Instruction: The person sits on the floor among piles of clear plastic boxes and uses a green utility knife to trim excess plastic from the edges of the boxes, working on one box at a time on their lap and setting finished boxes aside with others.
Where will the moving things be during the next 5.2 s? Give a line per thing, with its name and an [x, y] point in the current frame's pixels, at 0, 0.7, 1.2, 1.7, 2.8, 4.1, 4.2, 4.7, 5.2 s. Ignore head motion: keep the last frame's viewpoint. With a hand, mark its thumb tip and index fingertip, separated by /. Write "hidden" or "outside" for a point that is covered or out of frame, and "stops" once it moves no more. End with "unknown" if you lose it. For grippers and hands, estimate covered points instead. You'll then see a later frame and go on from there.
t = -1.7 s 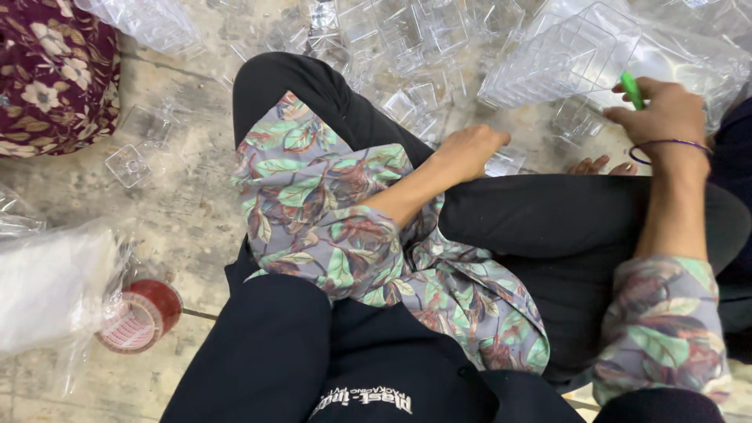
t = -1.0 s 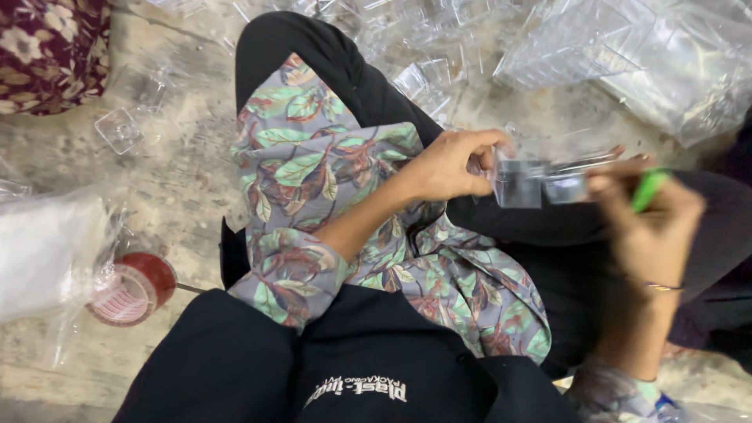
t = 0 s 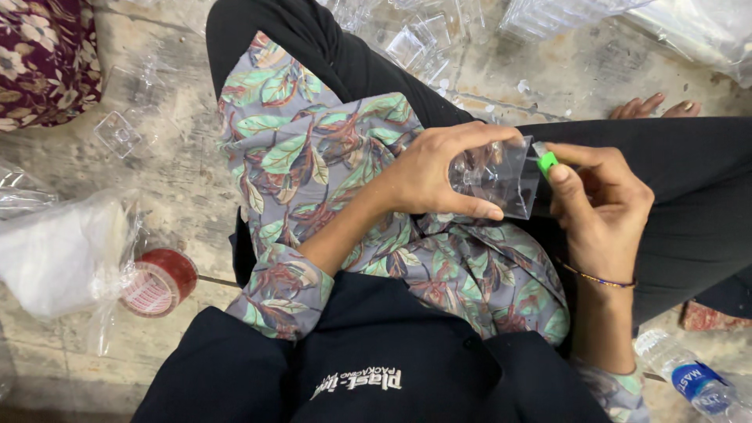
green utility knife: [548, 165] [558, 189] [525, 184] [511, 276] [518, 322] [524, 266] [520, 275] [533, 253] [565, 248]
clear plastic box: [496, 176] [495, 175] [491, 196] [477, 292] [476, 299] [484, 282] [482, 280] [488, 269] [510, 218]
left hand: [497, 218]/[516, 137] [495, 214]/[511, 142] [491, 221]/[509, 167] [477, 314]/[499, 272] [474, 318]/[495, 286] [482, 317]/[500, 240] [483, 314]/[499, 238] [487, 304]/[502, 229] [518, 258]/[524, 164]
right hand: [555, 162]/[553, 152] [562, 181]/[562, 188] [533, 182]/[539, 190] [518, 277]/[519, 270] [523, 319]/[527, 309] [533, 267]/[534, 267] [526, 281]/[527, 279] [543, 258]/[544, 260] [508, 261]/[556, 181]

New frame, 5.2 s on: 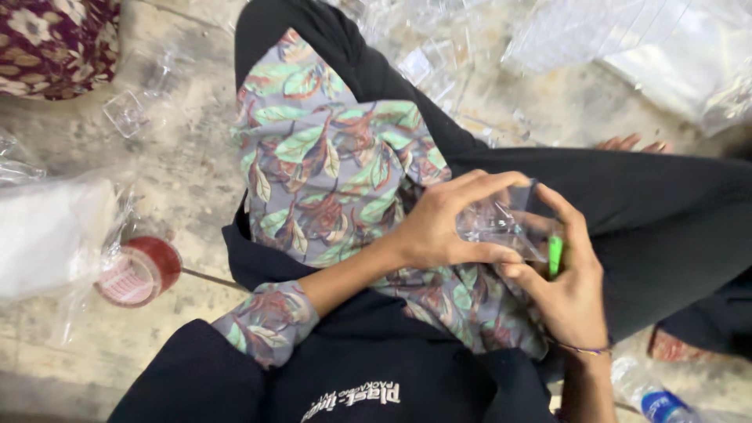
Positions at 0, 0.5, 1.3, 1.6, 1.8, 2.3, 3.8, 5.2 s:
green utility knife: [555, 255] hidden hidden hidden hidden [591, 183] [611, 209] [524, 204]
clear plastic box: [505, 223] outside hidden hidden hidden hidden hidden hidden
clear plastic box: hidden hidden hidden hidden hidden hidden [475, 173] [459, 201]
long stack of nested clear boxes: [582, 33] [582, 33] outside outside [608, 8] [619, 25] stops
left hand: [512, 259]/[522, 170] [453, 116]/[470, 100] [482, 134]/[487, 120] [437, 74]/[447, 34] [431, 64]/[442, 23] [418, 69]/[431, 48] [444, 133]/[474, 124] [444, 155]/[454, 188]
right hand: [501, 265]/[548, 192] [675, 74]/outside [650, 26]/outside [701, 89]/[716, 61] [719, 112]/[725, 90] [555, 157]/[555, 145] [565, 177]/[565, 172] [512, 208]/[525, 194]

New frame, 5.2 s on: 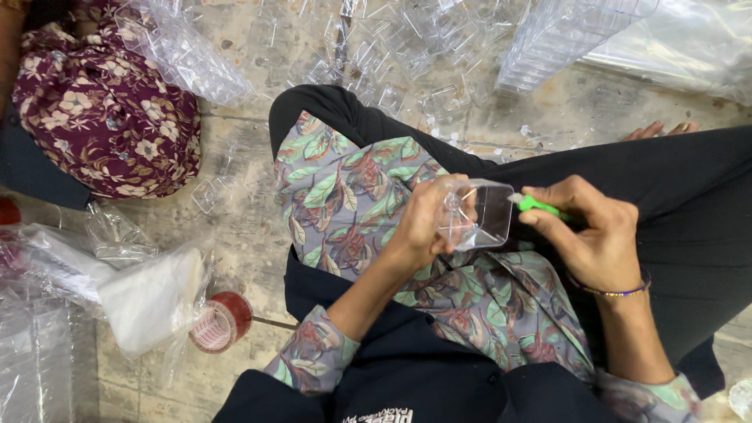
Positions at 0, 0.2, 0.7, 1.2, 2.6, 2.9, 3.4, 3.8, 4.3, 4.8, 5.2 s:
green utility knife: [538, 207] [536, 222] [571, 225] hidden outside outside outside outside outside [226, 280] [392, 9]
clear plastic box: [476, 215] [479, 224] [494, 207] outside hidden hidden hidden hidden hidden hidden hidden
long stack of nested clear boxes: [558, 35] [558, 35] [558, 35] [558, 35] outside [732, 4] stops
left hand: [453, 176]/[469, 204] [457, 185]/[469, 211] [471, 170]/[484, 201] [460, 153]/[482, 182] [595, 132]/[607, 59] [572, 82]/[588, 35] outside outside outside outside outside
right hand: [526, 212]/[537, 196] [526, 228]/[537, 214] [506, 253]/[534, 185] [661, 23]/outside [750, 27]/outside outside [516, 21]/outside outside outside [253, 257]/[201, 251] [348, 29]/[344, 32]

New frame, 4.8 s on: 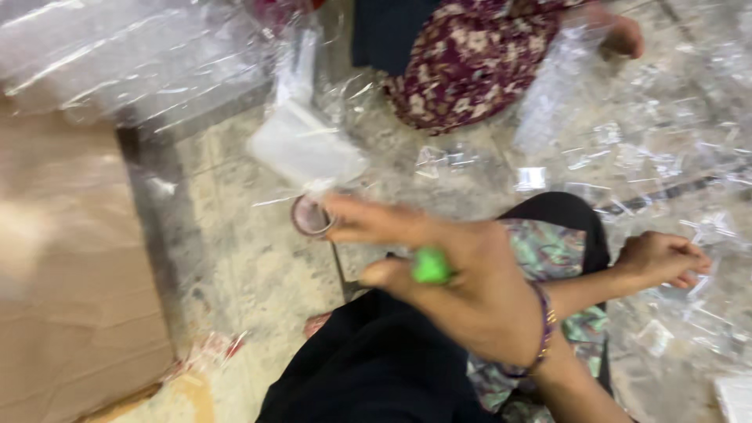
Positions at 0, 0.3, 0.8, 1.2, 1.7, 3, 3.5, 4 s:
green utility knife: [430, 267] outside [715, 318] outside outside outside outside outside
left hand: outside/[751, 257] [740, 223]/[746, 232] [726, 223]/[742, 236] [717, 217]/[722, 233] [730, 244]/[739, 278] [738, 301]/[725, 313] outside outside
right hand: [461, 281]/[449, 238] [713, 285]/[705, 280] [678, 305]/[748, 295] [691, 306]/outside [723, 324]/outside outside outside outside

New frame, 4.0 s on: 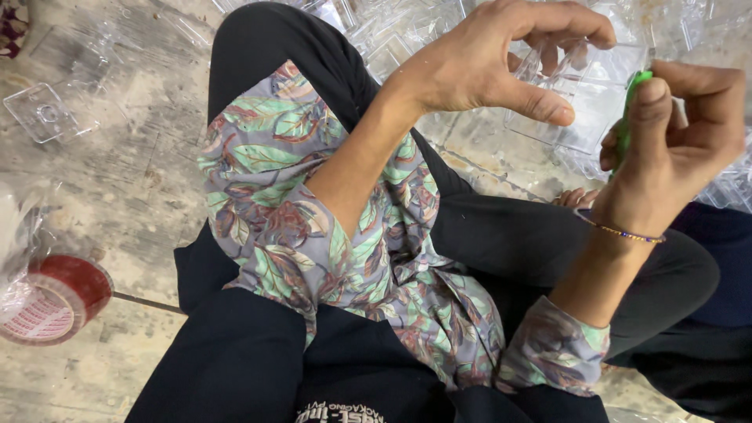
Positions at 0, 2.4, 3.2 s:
green utility knife: [632, 100] [635, 109] [637, 123]
clear plastic box: [582, 92] [580, 46] [675, 40]
left hand: [565, 128]/[601, 40] [567, 67]/[546, 15] outside
right hand: [653, 87]/[652, 89] [649, 79]/[691, 27] [722, 96]/[694, 48]

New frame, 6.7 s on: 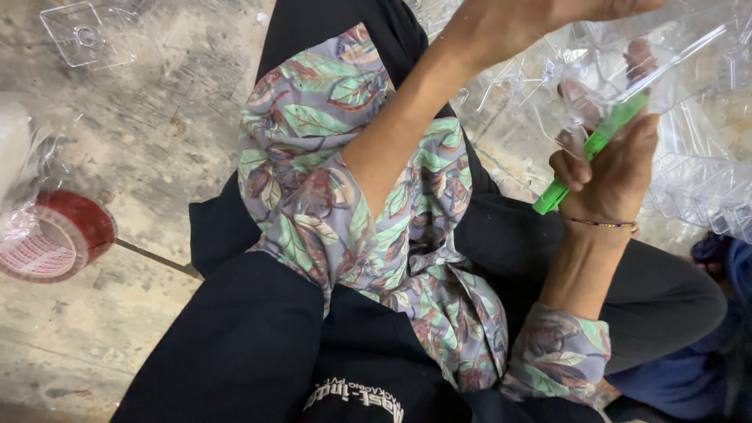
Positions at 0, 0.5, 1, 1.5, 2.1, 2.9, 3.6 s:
green utility knife: [599, 139] [610, 145] [722, 189] [693, 168] [688, 267] [695, 260] [569, 124]
short stack of nested clear boxes: [640, 65] [660, 71] outside [704, 98] [620, 166] stops
right hand: [655, 126]/[636, 76] [673, 144]/[669, 75] outside [662, 149]/outside [718, 216]/[717, 192] [676, 201]/[680, 186] [537, 105]/[545, 99]

